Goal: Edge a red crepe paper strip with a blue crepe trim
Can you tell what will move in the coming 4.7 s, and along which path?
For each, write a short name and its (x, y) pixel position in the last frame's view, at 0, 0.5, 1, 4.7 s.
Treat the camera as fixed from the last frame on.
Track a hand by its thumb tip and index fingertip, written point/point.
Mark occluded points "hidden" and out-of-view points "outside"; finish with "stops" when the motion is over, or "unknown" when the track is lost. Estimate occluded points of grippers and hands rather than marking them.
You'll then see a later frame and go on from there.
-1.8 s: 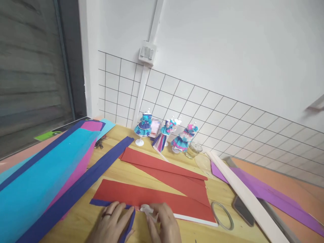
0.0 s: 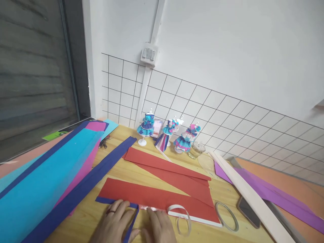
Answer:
narrow blue crepe paper trim: (136, 215) (140, 208) (142, 209) (154, 209)
left hand: (134, 228)/(135, 214) (132, 235)/(132, 212) (131, 238)/(134, 210) (155, 229)/(158, 211)
right hand: (147, 224)/(143, 207) (147, 219)/(141, 225) (151, 215)/(148, 218) (166, 201)/(166, 216)

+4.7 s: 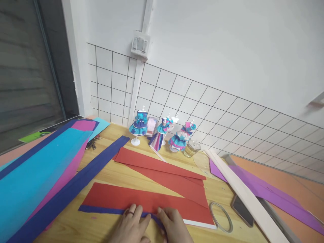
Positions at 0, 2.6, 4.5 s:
narrow blue crepe paper trim: (145, 215) (150, 215) (153, 215)
left hand: (146, 238)/(150, 217) (147, 221)/(149, 226) (151, 228)/(160, 218)
right hand: (158, 206)/(158, 223) (155, 224)/(154, 212) unknown

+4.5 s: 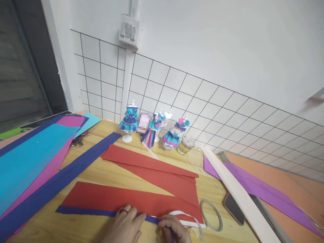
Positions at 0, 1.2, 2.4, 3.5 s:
narrow blue crepe paper trim: (139, 216) (123, 214) (136, 216) (126, 215)
left hand: (134, 231)/(145, 219) (150, 223)/(158, 219) (137, 231)/(146, 217) (149, 240)/(153, 218)

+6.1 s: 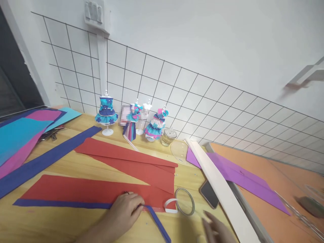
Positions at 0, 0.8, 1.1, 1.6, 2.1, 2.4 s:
left hand: (141, 204)/(141, 211) (130, 212)/(144, 200) (131, 212)/(144, 200) (137, 206)/(143, 205) (139, 205)/(143, 204) (141, 204)/(143, 203)

